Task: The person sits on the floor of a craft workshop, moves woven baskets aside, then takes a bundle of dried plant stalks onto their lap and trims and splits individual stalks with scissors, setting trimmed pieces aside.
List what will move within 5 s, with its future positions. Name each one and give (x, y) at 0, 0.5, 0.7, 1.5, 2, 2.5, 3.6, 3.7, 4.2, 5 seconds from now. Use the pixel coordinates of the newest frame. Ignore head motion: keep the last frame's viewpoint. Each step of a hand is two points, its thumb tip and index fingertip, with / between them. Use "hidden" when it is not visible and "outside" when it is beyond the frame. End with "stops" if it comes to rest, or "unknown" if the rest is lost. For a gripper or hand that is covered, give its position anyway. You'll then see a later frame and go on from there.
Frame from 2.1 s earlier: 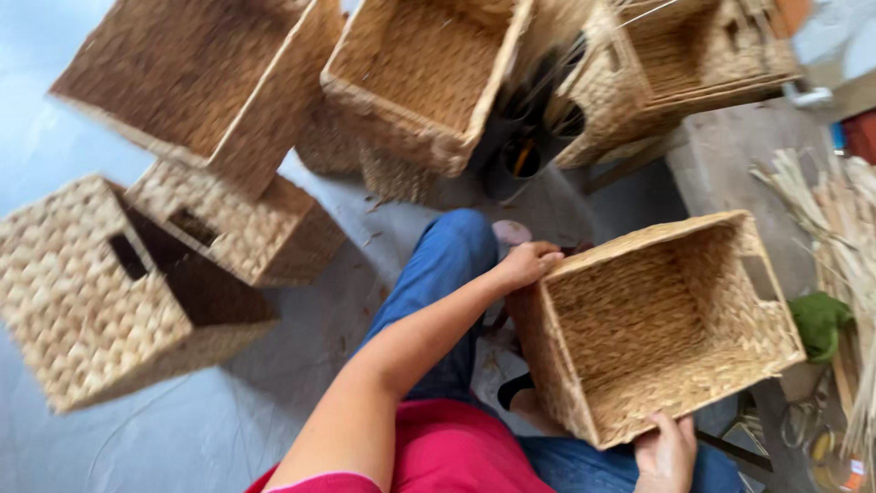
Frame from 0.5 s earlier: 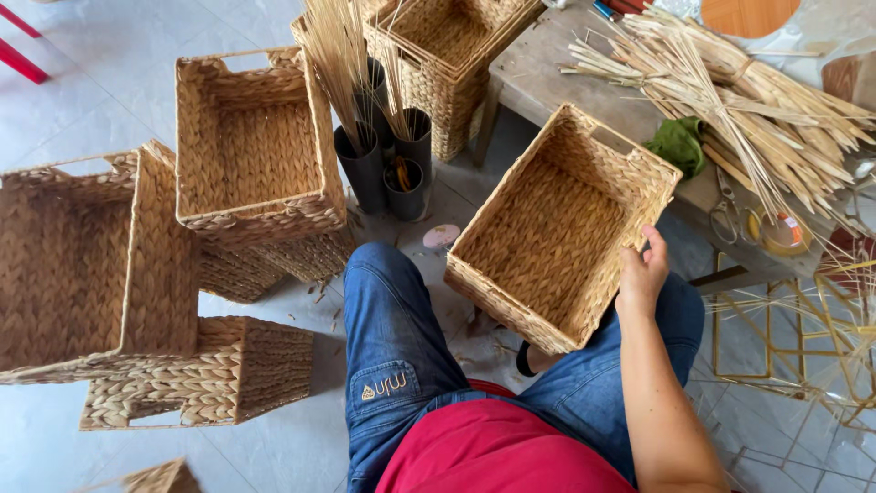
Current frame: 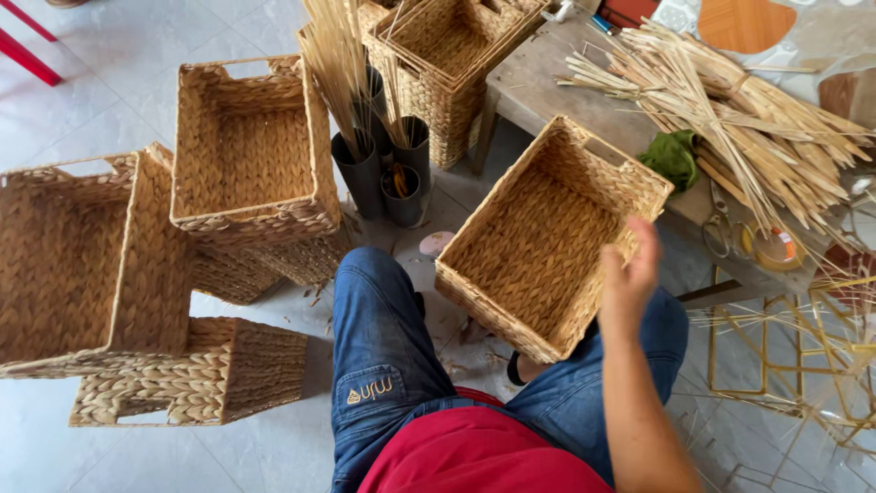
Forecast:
medium woven basket with handle slots: (552, 240) (552, 240) (552, 240) (552, 240) (552, 240) (552, 240) (550, 89) (548, 47) outside outside
right hand: (606, 247)/(626, 220) (500, 198)/(479, 161) (564, 140)/(530, 131) outside (518, 35)/(523, 22) (636, 185)/(651, 164) (630, 208)/(638, 185) (629, 133)/(639, 107) outside outside

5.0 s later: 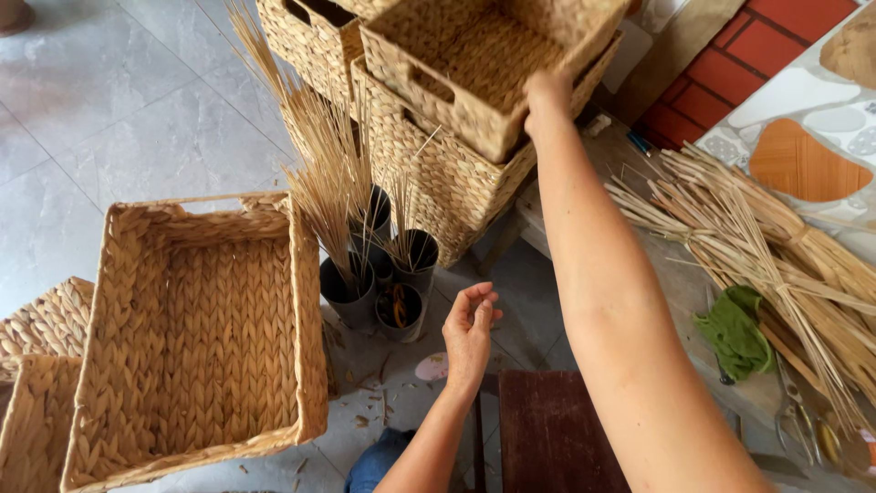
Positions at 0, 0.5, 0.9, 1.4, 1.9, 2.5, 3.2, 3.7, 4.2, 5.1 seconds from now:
medium woven basket with handle slots: (493, 62) (493, 62) (492, 71) (456, 120) stops
small woven basket with handle slots: (203, 336) (203, 336) (203, 336) (203, 336) (203, 336) (133, 349) (570, 35) (483, 75) (487, 78) (498, 78)
left hand: (487, 300)/(490, 288) (485, 298)/(488, 286) (485, 298)/(488, 287) (486, 298)/(490, 287) (492, 298)/(497, 287) (494, 303)/(496, 292) (498, 304)/(501, 294) stops
right hand: (528, 67)/(571, 48) (449, 110)/(458, 119) (455, 112)/(464, 134) (467, 124)/(461, 111) (277, 470)/(249, 432) (254, 356)/(234, 337) outside/(683, 18) (467, 106)/(467, 100) (474, 101)/(471, 92) (458, 100)/(457, 65)

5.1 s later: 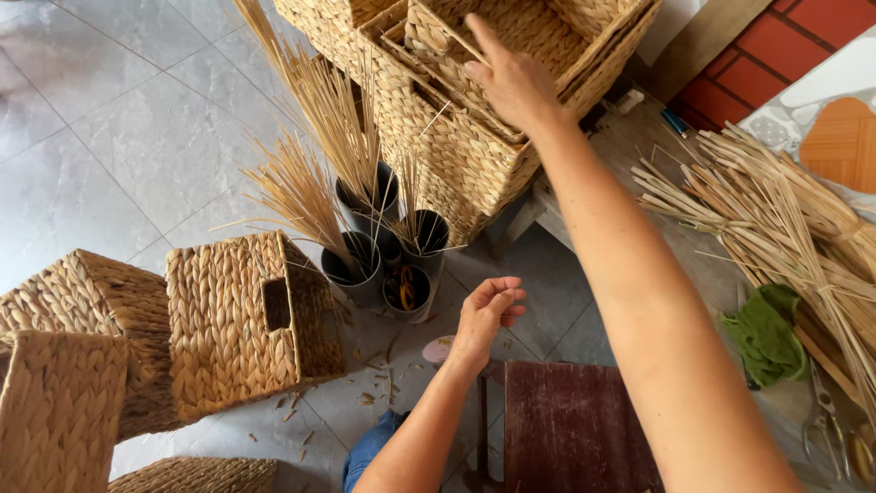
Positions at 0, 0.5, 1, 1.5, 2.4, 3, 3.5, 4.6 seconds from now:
small woven basket with handle slots: (520, 41) (514, 54) (501, 95) stops
medium woven basket with handle slots: (57, 414) (57, 414) (57, 414) (57, 414) outside (261, 423) (593, 399) (602, 426)
large woven basket with handle slots: (250, 322) (250, 322) (250, 322) (250, 322) (250, 322) (250, 322) (250, 322) (284, 317)
left hand: (510, 288)/(517, 283) (505, 291)/(512, 285) (502, 285)/(509, 278) (450, 279)/(451, 264) outside outside (443, 413)/(421, 365) (263, 398)/(253, 405)
right hand: (474, 66)/(474, 25) (452, 85)/(443, 79) (469, 63)/(466, 45) (512, 388)/(502, 376) (536, 485)/(522, 470) outside outside/(714, 465) (363, 354)/(370, 316)

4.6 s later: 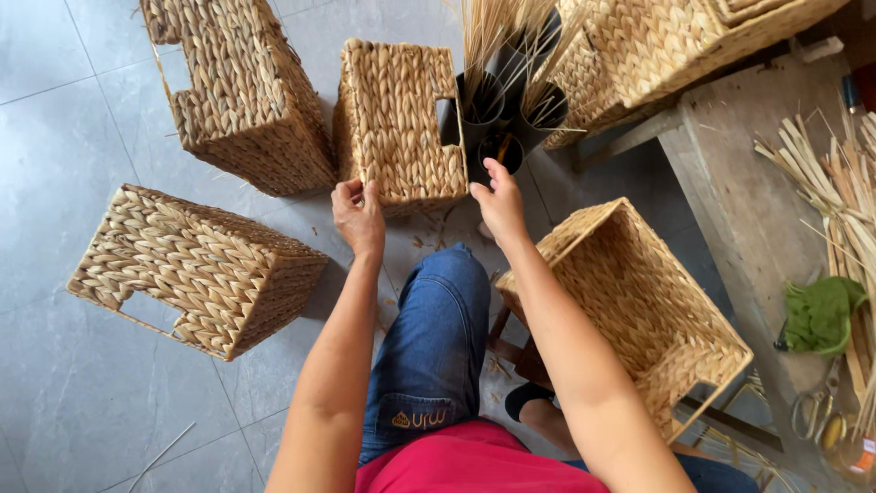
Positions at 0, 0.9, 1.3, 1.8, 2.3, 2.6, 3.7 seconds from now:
medium woven basket with handle slots: (637, 315) (637, 315) (637, 315) (637, 315) (637, 315) (637, 315) (610, 323)
large woven basket with handle slots: (400, 126) (405, 174) (378, 248) (584, 219) outside outside outside
left hand: (372, 181)/(360, 184) (365, 280)/(376, 275) (366, 305)/(403, 295) (507, 236)/(546, 228) outside (644, 163)/(659, 166) (550, 245)/(580, 203)
right hand: (470, 179)/(486, 151) (497, 167)/(481, 169) (537, 364)/(553, 335) (752, 417)/(838, 383) outside outside (699, 386)/(730, 383)

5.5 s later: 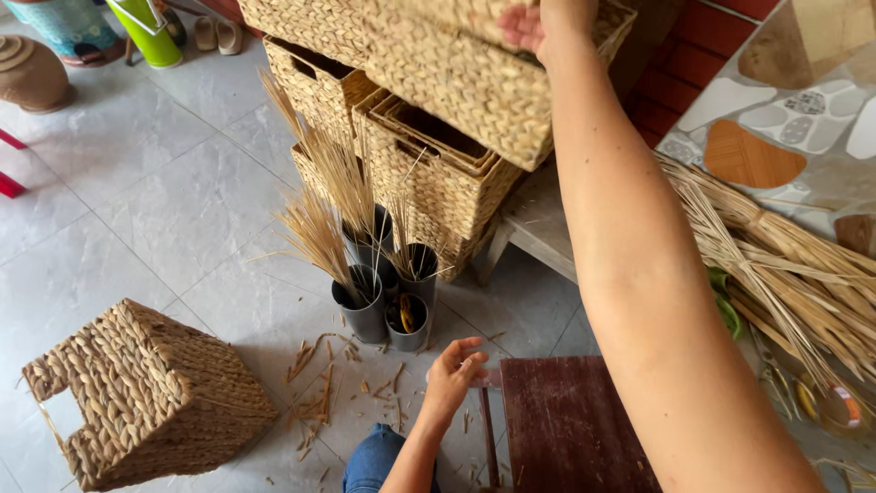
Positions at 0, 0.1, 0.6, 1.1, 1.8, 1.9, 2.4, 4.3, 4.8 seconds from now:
left hand: (476, 357)/(476, 342) (475, 355)/(476, 341) (476, 344)/(477, 335) outside/(220, 482) outside outside outside (451, 381)/(452, 377) (456, 384)/(458, 380)
right hand: outside (521, 3)/(513, 17) (494, 325)/(486, 316) (595, 419)/(587, 404) (530, 444)/(522, 426) (494, 483)/(489, 439) outside (663, 44)/(659, 3) unknown

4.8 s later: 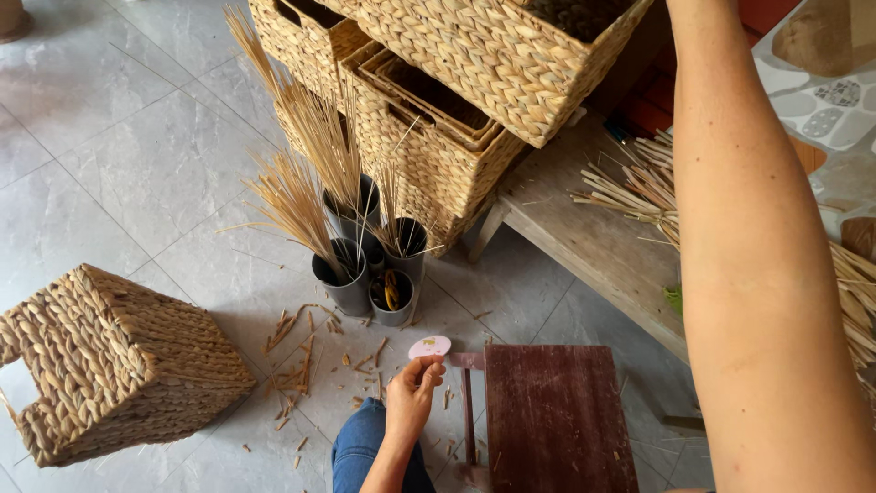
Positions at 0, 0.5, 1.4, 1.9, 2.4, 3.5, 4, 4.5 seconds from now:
left hand: (436, 366)/(439, 360) (438, 364)/(440, 359) (438, 365)/(441, 359) (387, 357)/(391, 344) (352, 417)/(357, 405) (460, 435)/(468, 433) (501, 443)/(505, 421) (503, 466)/(478, 427)

